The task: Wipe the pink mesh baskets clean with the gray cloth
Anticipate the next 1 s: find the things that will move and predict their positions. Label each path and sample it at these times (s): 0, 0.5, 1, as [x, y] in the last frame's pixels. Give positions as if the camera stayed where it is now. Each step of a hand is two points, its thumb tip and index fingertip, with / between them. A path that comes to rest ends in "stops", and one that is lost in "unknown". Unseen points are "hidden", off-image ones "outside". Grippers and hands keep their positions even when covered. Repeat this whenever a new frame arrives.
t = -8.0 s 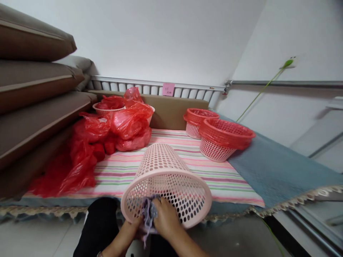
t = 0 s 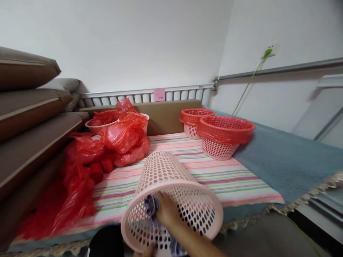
gray cloth with purple trim: [152, 208] [165, 210] [155, 238]
right hand: [160, 208]/[154, 195] [154, 183]/[153, 175] [169, 241]/[159, 230]

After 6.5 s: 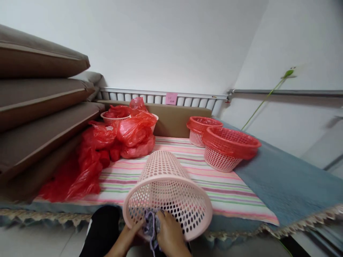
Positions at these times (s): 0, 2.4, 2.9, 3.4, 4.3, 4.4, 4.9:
pink mesh basket: hidden [172, 197] [169, 196] [171, 197] [178, 206] [178, 207] [173, 204]
gray cloth with purple trim: [151, 225] [169, 207] [156, 246] [160, 197] [161, 200] [162, 201] [154, 212]
right hand: [165, 231]/[157, 217] [158, 181]/[158, 176] [169, 247]/[161, 234] [160, 184]/[159, 180] [169, 202]/[165, 190] [170, 202]/[165, 189] [163, 213]/[158, 204]

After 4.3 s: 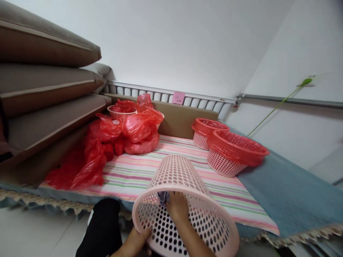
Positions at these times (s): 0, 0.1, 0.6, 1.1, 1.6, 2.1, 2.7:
pink mesh basket: [181, 206] [181, 206] [176, 203] [175, 187] [175, 185] [166, 171] [165, 170]
gray cloth with purple trim: [163, 198] [164, 199] [156, 209] [165, 176] [167, 188] [153, 188] [159, 173]
left hand: [153, 224]/[154, 224] [153, 224]/[154, 223] [155, 221]/[153, 224] [157, 199]/[158, 203] [150, 194]/[153, 204] [148, 186]/[150, 190] [148, 183]/[147, 184]
right hand: [171, 201]/[168, 188] [172, 201]/[168, 188] [165, 211]/[160, 201] [169, 169]/[169, 163] [165, 174]/[164, 169] [160, 192]/[158, 182] [157, 157]/[157, 155]

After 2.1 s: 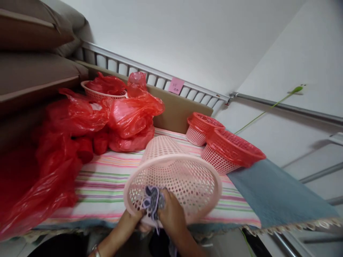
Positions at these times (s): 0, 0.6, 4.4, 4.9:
pink mesh basket: [171, 180] [165, 174] [161, 173] [168, 177]
gray cloth with purple trim: [153, 203] [156, 176] [157, 194] hidden
left hand: [149, 205]/[150, 207] [145, 196]/[142, 193] [138, 197]/[138, 189] [147, 203]/[147, 210]
right hand: [163, 209]/[159, 194] [154, 157]/[152, 153] [156, 196]/[152, 183] unknown

